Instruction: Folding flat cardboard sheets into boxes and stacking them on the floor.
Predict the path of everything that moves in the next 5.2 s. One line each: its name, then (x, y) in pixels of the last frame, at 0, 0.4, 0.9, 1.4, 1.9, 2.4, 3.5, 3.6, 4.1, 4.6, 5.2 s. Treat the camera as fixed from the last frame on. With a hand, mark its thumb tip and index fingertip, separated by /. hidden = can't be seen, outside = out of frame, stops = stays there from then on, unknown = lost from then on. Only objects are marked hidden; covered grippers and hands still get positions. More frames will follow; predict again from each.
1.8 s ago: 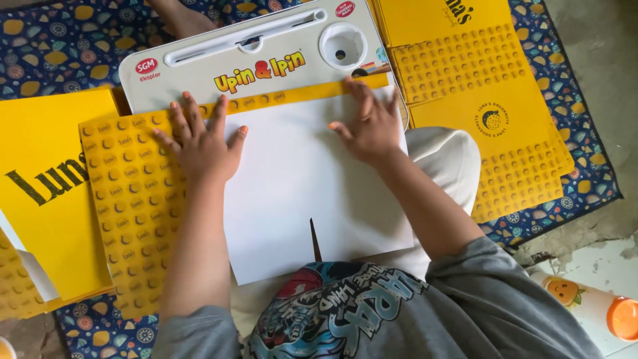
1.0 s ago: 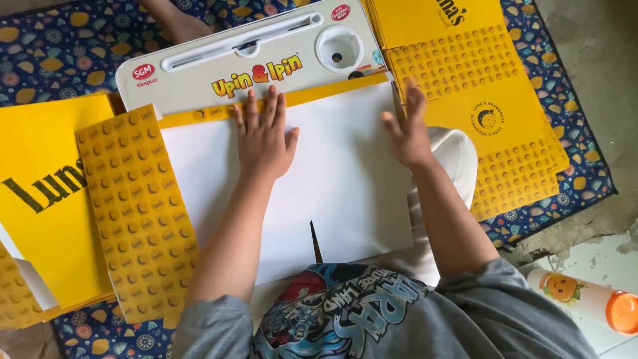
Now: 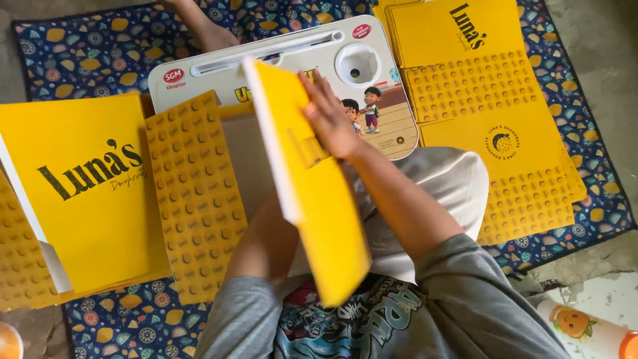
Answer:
yellow Luna's cardboard box sheet: (274, 184) (269, 190) (264, 195) (260, 194) (275, 203) (279, 208) (275, 195) (275, 197) (276, 195) (275, 196) (268, 185)
left hand: (296, 115)/(293, 95) (299, 150)/(290, 146) (156, 74)/(162, 64) (211, 99)/(206, 103) (251, 116)/(237, 106) (260, 113)/(255, 117) (263, 112)/(252, 93) (262, 124)/(246, 101) (253, 141)/(235, 113) (249, 138)/(232, 115) (235, 139)/(210, 122)
right hand: (310, 106)/(301, 71) (315, 106)/(304, 76) (276, 138)/(287, 94) (284, 145)/(284, 92) (304, 105)/(313, 78) (329, 90)/(328, 91) (272, 122)/(288, 81) (273, 120)/(287, 80) (262, 133)/(271, 103) (288, 107)/(314, 73) (293, 127)/(311, 88)

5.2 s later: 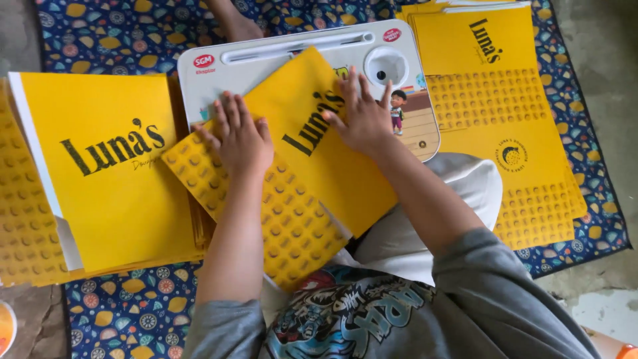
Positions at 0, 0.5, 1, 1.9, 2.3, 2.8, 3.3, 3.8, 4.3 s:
yellow Luna's cardboard box sheet: (289, 168) (285, 166) (291, 155) (287, 150) (302, 158) (296, 148) (299, 151) (312, 150) (312, 149)
left hand: (262, 117)/(239, 96) (264, 113)/(225, 96) (254, 114)/(213, 108) (222, 119)/(211, 101) (253, 110)/(236, 85) (270, 100)/(254, 72) (275, 112)/(210, 76) (250, 114)/(197, 94) (266, 177)/(226, 157)
right hand: (324, 112)/(346, 75) (357, 153)/(374, 113) (351, 117)/(363, 86) (378, 144)/(400, 103) (377, 142)/(394, 100) (348, 129)/(347, 97) (264, 108)/(265, 70) (265, 102)/(273, 66) (264, 98)/(270, 64)

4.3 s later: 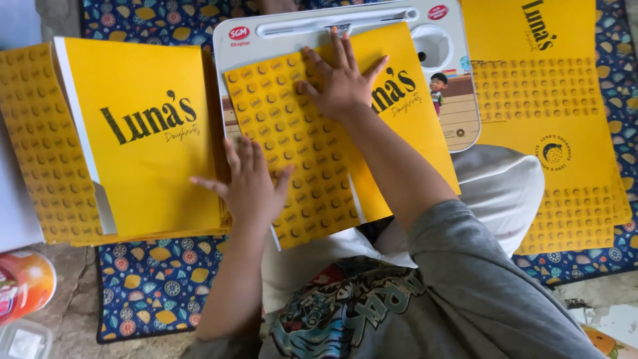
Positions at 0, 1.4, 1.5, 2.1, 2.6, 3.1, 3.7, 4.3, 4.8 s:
yellow Luna's cardboard box sheet: (339, 137) (325, 131) (329, 132) (336, 134) (293, 136) (120, 130) (132, 126) (124, 127) (125, 130)
left hand: (292, 159)/(255, 136) (268, 110)/(248, 94) (278, 122)/(247, 98) (274, 138)/(237, 120) (225, 130)/(185, 99) (58, 139)/(22, 111) (68, 137)/(38, 113) (73, 39)/(80, 42) (70, 31)/(73, 32)
right hand: (298, 81)/(307, 48) (392, 118)/(407, 87) (396, 119)/(410, 90) (400, 119)/(418, 85) (352, 132)/(358, 81) (179, 137)/(163, 85) (125, 85)/(101, 20) (141, 94)/(109, 43) (145, 98)/(107, 46)

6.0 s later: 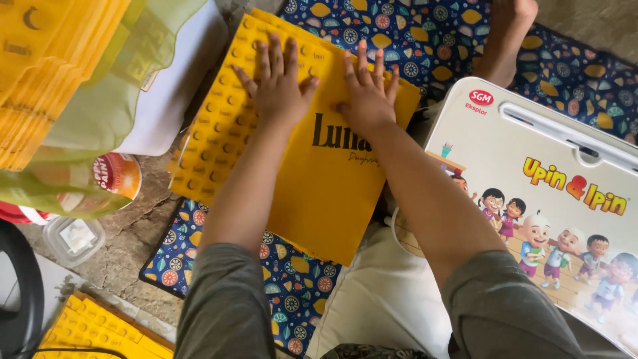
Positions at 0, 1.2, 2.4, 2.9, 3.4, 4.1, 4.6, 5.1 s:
yellow Luna's cardboard box sheet: (294, 140) (301, 131) (313, 130) (266, 116) (266, 116) hidden hidden hidden
left hand: (315, 74)/(290, 39) (267, 140)/(202, 115) (368, 208)/(314, 170) (358, 161)/(316, 121) (499, 221)/(494, 170) outside (604, 303)/(560, 262) (584, 304)/(557, 264)
right hand: (337, 104)/(346, 55) (320, 132)/(337, 59) (336, 125)/(351, 77) (510, 183)/(544, 141) (511, 241)/(550, 216) outside outside outside

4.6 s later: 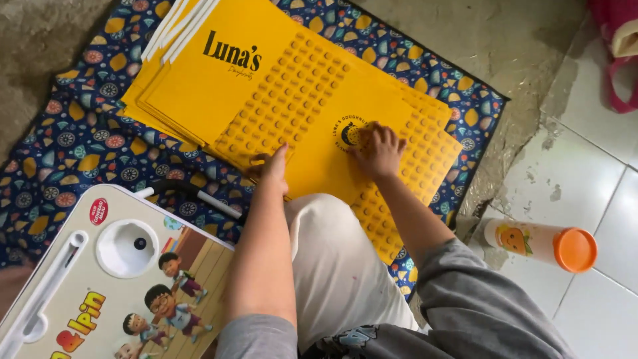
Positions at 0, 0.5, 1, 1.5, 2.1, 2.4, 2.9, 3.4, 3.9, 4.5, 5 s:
yellow Luna's cardboard box sheet: (314, 115) (307, 109) (310, 112) (309, 111) (310, 106) (314, 102) (314, 89) (319, 88) (313, 91) stops
left hand: (282, 138)/(253, 156) (284, 154)/(250, 166) (255, 178)/(258, 174) (246, 179)/(255, 176) (259, 178)/(260, 177) (264, 172)/(259, 171) (256, 168)/(257, 168) (264, 164)/(265, 164) (257, 170)/(257, 169) (268, 159)/(267, 165) (264, 164)/(253, 167)
right hand: (351, 146)/(364, 125) (351, 109)/(371, 74) (351, 103)/(370, 71) (349, 102)/(371, 67) (324, 118)/(331, 90) (278, 183)/(272, 134) (285, 171)/(272, 149) (283, 168)/(274, 160) (294, 163)/(280, 153) (281, 186)/(276, 162) (281, 172)/(281, 168)

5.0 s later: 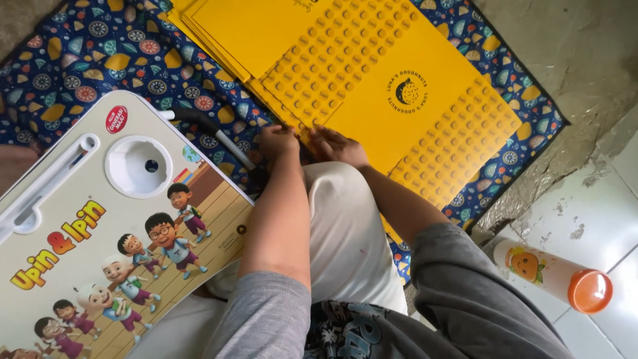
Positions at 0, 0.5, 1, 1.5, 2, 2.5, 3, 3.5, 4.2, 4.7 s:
yellow Luna's cardboard box sheet: (369, 72) (372, 71) (369, 70) (375, 68) (369, 81) (362, 74) (362, 78) (375, 74) (267, 89) outside
left hand: (292, 131)/(280, 130) (295, 132)/(283, 131) (279, 127)/(280, 130) (287, 118)/(285, 122) (305, 107)/(290, 112) (299, 114)/(296, 119) (294, 117)/(295, 117) (308, 116)/(302, 110) (194, 94)/(236, 65) outside
right hand: (313, 145)/(314, 140) (301, 151)/(297, 127) (306, 159)/(297, 129) (310, 145)/(303, 124) (374, 113)/(389, 78) (414, 82)/(445, 53) (459, 68)/(458, 68) (476, 62)/(475, 55) (345, 203)/(336, 213) (180, 335)/(172, 333)

